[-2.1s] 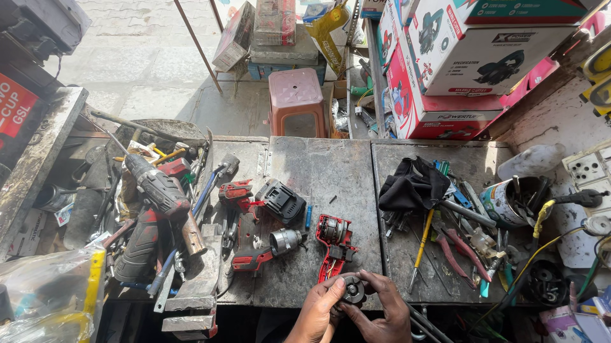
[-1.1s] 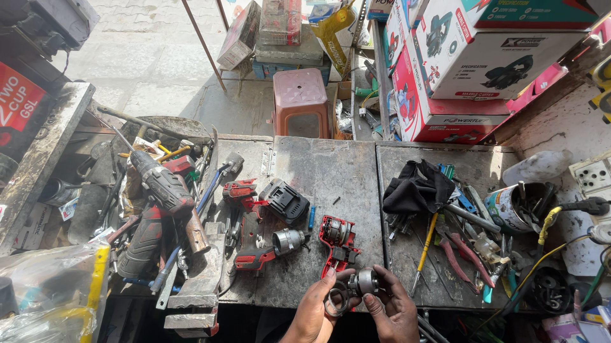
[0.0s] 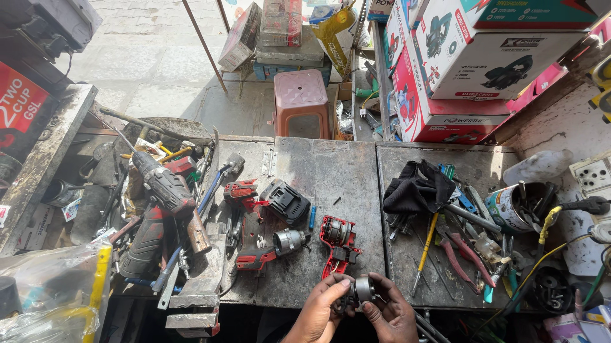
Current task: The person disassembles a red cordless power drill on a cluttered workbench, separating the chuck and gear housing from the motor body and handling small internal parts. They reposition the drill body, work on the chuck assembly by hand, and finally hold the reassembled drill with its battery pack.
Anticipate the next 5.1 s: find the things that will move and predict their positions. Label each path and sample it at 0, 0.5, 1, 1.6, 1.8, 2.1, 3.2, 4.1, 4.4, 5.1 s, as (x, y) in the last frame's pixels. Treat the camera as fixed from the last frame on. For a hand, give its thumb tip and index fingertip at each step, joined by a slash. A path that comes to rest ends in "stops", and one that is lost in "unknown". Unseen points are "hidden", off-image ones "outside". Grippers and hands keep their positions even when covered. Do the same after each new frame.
metal hammer and gear assembly: (361, 290) (396, 285) (372, 277) (381, 287) (381, 287) (382, 296) (390, 316) (394, 319) (398, 319) (399, 328)
metal ring gear: (340, 299) (372, 294) (350, 283) (358, 297) (358, 299) (360, 307) (361, 336) (367, 336) (370, 336) outside
left hand: (348, 281)/(353, 280) (378, 298)/(375, 277) (371, 283)/(368, 265) (378, 297)/(375, 282) (379, 303)/(374, 283) (380, 310)/(374, 292) (386, 329)/(383, 310) (386, 329)/(382, 308) (390, 332)/(385, 309) outside/(389, 320)
right hand: (366, 302)/(373, 275) (388, 298)/(393, 275) (377, 284)/(382, 263) (384, 298)/(388, 275) (385, 296)/(387, 274) (387, 303)/(386, 283) (391, 328)/(396, 291) (396, 331)/(398, 295) (400, 332)/(402, 296) (414, 333)/(401, 302)

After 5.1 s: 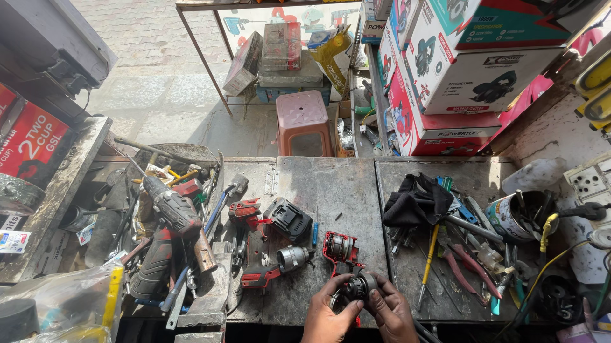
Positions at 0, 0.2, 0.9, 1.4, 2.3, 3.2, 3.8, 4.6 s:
metal hammer and gear assembly: (362, 285) (363, 288) (371, 283) (376, 280) (378, 283) (363, 279) stops
metal ring gear: (339, 298) (342, 303) (314, 290) hidden hidden (324, 219) stops
left hand: (361, 305)/(353, 279) (361, 309)/(356, 280) (313, 275)/(323, 268) (336, 219)/(335, 218) (329, 221)/(336, 219) (360, 294)/(358, 272) (358, 297)/(356, 277) (352, 295)/(352, 281)
right hand: (373, 288)/(367, 269) (380, 284)/(360, 277) (380, 280)/(367, 269) (380, 278)/(380, 263) (380, 284)/(382, 268) (364, 287)/(368, 264) (365, 293)/(368, 268) (364, 294)/(367, 271)

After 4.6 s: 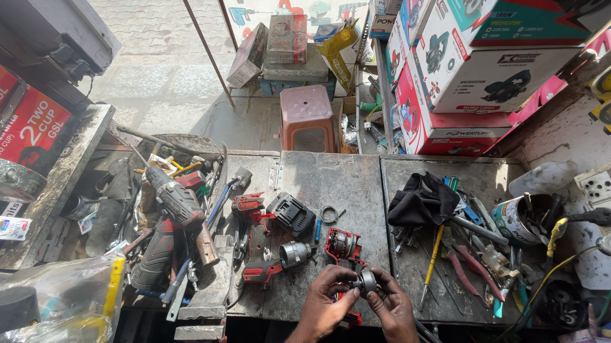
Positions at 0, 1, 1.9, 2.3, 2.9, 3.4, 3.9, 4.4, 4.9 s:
metal hammer and gear assembly: (366, 281) (367, 282) (366, 284) (368, 286) (368, 285) (366, 286) (366, 284) (355, 280) (334, 271)
left hand: (356, 293)/(356, 279) (359, 295)/(356, 277) (358, 299)/(356, 277) (358, 300)/(355, 279) (358, 300)/(355, 279) (357, 299)/(355, 278) (356, 301)/(353, 278) (351, 283)/(355, 271) (326, 268)/(341, 267)
right hand: (368, 292)/(371, 269) (366, 290)/(369, 265) (370, 294)/(373, 269) (370, 297)/(373, 272) (370, 295)/(373, 271) (369, 294)/(372, 269) (369, 294)/(372, 270) (351, 299)/(361, 270) (360, 286)/(369, 283)

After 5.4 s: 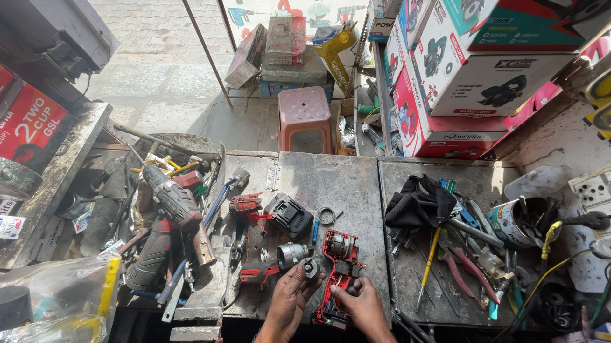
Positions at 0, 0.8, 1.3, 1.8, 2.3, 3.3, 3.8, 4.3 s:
metal hammer and gear assembly: (309, 268) (312, 275) (327, 273) (336, 267) (337, 261) stops
opened red drill body with motor: (341, 272) (342, 270) (368, 254) (369, 254) (370, 254) (366, 245) (368, 254) (368, 254)
left hand: (299, 265)/(315, 268) (303, 269)/(318, 272) (332, 266)/(328, 259) (342, 265)/(333, 255) (341, 256)/(336, 256) (333, 273)/(328, 249) (282, 246)/(275, 233) (319, 251)/(314, 232)
right hand: (332, 285)/(347, 286) (350, 271)/(339, 281) (372, 253)/(365, 266) (373, 252)/(365, 263) (379, 277)/(384, 265) (340, 271)/(344, 254) (375, 265)/(386, 260) (368, 275)/(377, 271)

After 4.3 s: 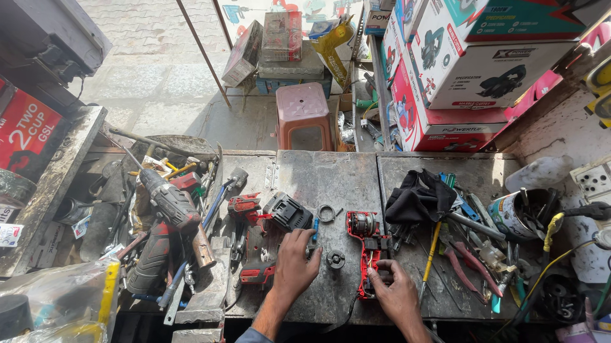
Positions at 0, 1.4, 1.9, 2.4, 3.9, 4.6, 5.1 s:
metal ring gear: (326, 213) (326, 213) (326, 213) (329, 213) (354, 224) (333, 221) (316, 214)
opened red drill body with motor: (369, 251) (360, 250) (360, 249) (361, 253) (363, 255) (362, 251) (356, 249)
left hand: (319, 250)/(313, 231) (346, 240)/(352, 204) (320, 218)/(324, 196) (320, 212)/(324, 205) (363, 244)/(342, 221) (339, 229)/(331, 208) (324, 223)/(313, 201)
right hand: (369, 271)/(378, 267) (351, 273)/(375, 254) (351, 274)/(376, 258) (363, 285)/(384, 263) (369, 297)/(381, 277) (372, 277)/(385, 258) (336, 243)/(351, 226)

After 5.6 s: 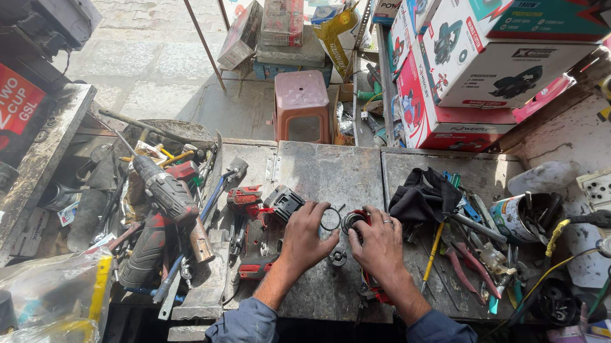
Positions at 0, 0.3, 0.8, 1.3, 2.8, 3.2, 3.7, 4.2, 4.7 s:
metal ring gear: (330, 219) (333, 217) (322, 212) (323, 218) hidden hidden hidden (326, 243) hidden
opened red drill body with motor: (363, 252) (363, 251) (358, 251) (354, 250) (360, 256) (360, 256) (360, 255) (352, 257) (363, 255)
left hand: (336, 231)/(327, 205) (336, 231)/(331, 202) (324, 227)/(319, 200) (326, 232)/(322, 206) (330, 258)/(340, 221) (328, 256)/(341, 223) (327, 249)/(340, 224) (325, 256)/(335, 228) (328, 254)/(344, 225)
right hand: (351, 233)/(357, 227) (352, 233)/(357, 226) (353, 233)/(357, 227) (349, 235)/(354, 226) (355, 218)/(363, 215) (354, 221)/(355, 212) (356, 230)/(356, 212) (348, 233)/(351, 216) (354, 228)/(351, 213)

